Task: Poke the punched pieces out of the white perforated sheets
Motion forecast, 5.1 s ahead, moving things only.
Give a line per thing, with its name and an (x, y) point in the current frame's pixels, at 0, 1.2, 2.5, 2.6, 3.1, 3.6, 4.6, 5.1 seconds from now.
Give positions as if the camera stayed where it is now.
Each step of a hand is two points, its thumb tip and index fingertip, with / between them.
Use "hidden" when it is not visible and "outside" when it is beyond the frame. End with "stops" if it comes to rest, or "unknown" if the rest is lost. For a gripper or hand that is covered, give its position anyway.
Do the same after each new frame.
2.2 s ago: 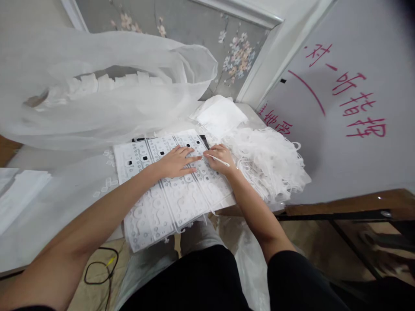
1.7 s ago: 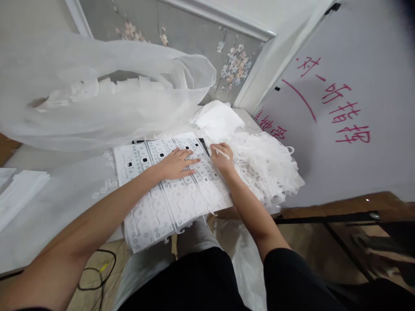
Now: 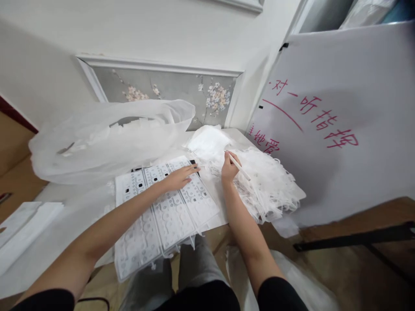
white perforated sheet: (162, 214) (165, 211) (167, 210) (167, 210) (167, 212) (165, 194) (172, 187) (174, 185)
white-handled craft knife: (237, 165) (228, 164) (191, 163) (190, 164) (183, 167) (190, 162) (161, 163) (161, 170)
left hand: (192, 176)/(200, 168) (193, 178)/(194, 179) (131, 185)/(125, 183) (133, 184)/(127, 183) (138, 183)/(136, 175) (124, 174)/(124, 167) (145, 186)/(151, 177) (144, 188)/(150, 176)
right hand: (228, 152)/(226, 152) (215, 156)/(214, 157) (185, 157)/(189, 160) (182, 161)/(190, 162) (180, 166)/(187, 163) (186, 158)/(193, 156) (146, 163)/(149, 167) (148, 176)/(152, 179)

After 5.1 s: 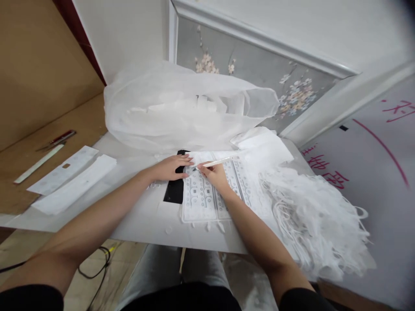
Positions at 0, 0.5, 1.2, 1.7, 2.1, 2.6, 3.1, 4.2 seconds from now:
white-handled craft knife: (211, 163) (211, 164) (208, 171) (203, 178) (218, 162) (222, 168) (221, 168) hidden
right hand: (198, 165)/(198, 168) (197, 166)/(197, 168) (195, 172)/(193, 170) (191, 173)/(192, 173) (208, 159)/(204, 160) (210, 168)/(208, 169) (210, 168)/(209, 169) unknown

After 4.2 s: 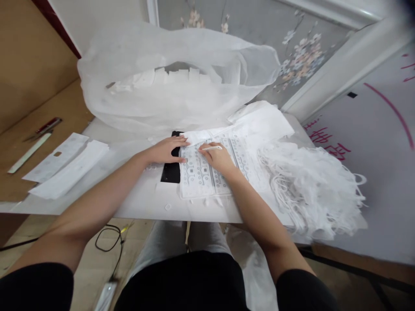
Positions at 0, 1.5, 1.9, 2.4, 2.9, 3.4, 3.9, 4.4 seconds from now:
white-handled craft knife: hidden (231, 142) (216, 145) (215, 145) (214, 146) (213, 157) (233, 141) (233, 146)
left hand: (186, 161)/(190, 144) (187, 154)/(190, 154) (187, 154)/(188, 154) (188, 154)/(189, 153) (188, 154)/(189, 153) (191, 159)/(191, 151) (192, 166)/(197, 154) (187, 154)/(188, 152)

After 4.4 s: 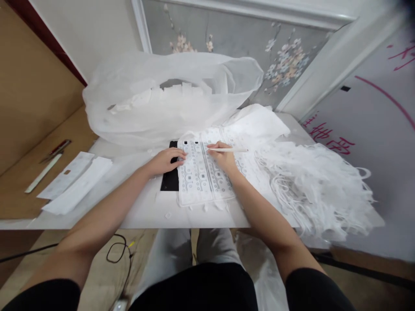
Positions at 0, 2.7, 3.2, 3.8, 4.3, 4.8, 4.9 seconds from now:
white-handled craft knife: (228, 150) (179, 151) (180, 151) (210, 140) (212, 147) (221, 150) (223, 149)
left hand: (185, 162)/(186, 160) (173, 154)/(180, 152) (173, 155)/(181, 153) (181, 161)/(184, 161) (184, 162)/(185, 159) (185, 158)/(186, 159) (188, 159)/(191, 160)
right hand: (210, 150)/(212, 152) (184, 160)/(184, 159) (184, 161)/(185, 160) (202, 142)/(201, 152) (213, 135)/(197, 153) (209, 136)/(204, 147) (211, 136)/(207, 148)

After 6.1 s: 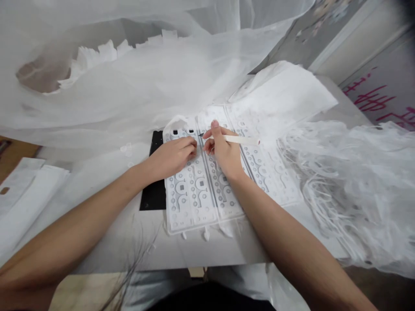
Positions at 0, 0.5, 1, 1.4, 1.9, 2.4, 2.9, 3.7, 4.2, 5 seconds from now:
white perforated sheet: (224, 169) (224, 169) (224, 169) (223, 168) (222, 164) (215, 158) (217, 158) (220, 162) (219, 159) (222, 161)
left hand: (193, 153)/(193, 158) (192, 149)/(190, 155) (192, 153)/(190, 156) (190, 154)/(189, 156) (171, 131)/(175, 130) (185, 147)/(192, 147) (190, 152)/(192, 160) (193, 153)/(191, 159) (194, 150)/(193, 152) (194, 152)/(192, 157)

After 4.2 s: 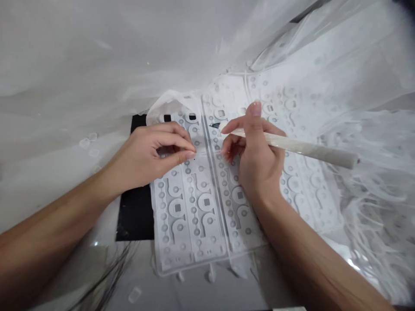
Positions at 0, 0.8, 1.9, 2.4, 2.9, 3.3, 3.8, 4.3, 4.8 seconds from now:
white perforated sheet: (236, 171) (238, 170) (237, 171) (238, 170) (240, 171) (241, 173) (225, 173) (213, 165) (209, 164)
white-handled craft knife: (283, 143) (282, 142) (283, 143) (281, 143) (280, 141) (286, 149) (252, 156) (225, 179) (223, 179)
left hand: (196, 153)/(195, 155) (195, 153)/(192, 159) (196, 159)/(194, 164) (192, 158)/(191, 163) (193, 157)/(186, 159) (185, 154)/(181, 157) (157, 164)/(164, 166) stops
right hand: (258, 96)/(226, 136) (268, 91)/(220, 135) (272, 91)/(220, 135) (278, 90)/(220, 135) (277, 86)/(223, 133) (299, 95)/(221, 128) (224, 114)/(217, 146) (180, 164)/(190, 173) (179, 164)/(189, 173)

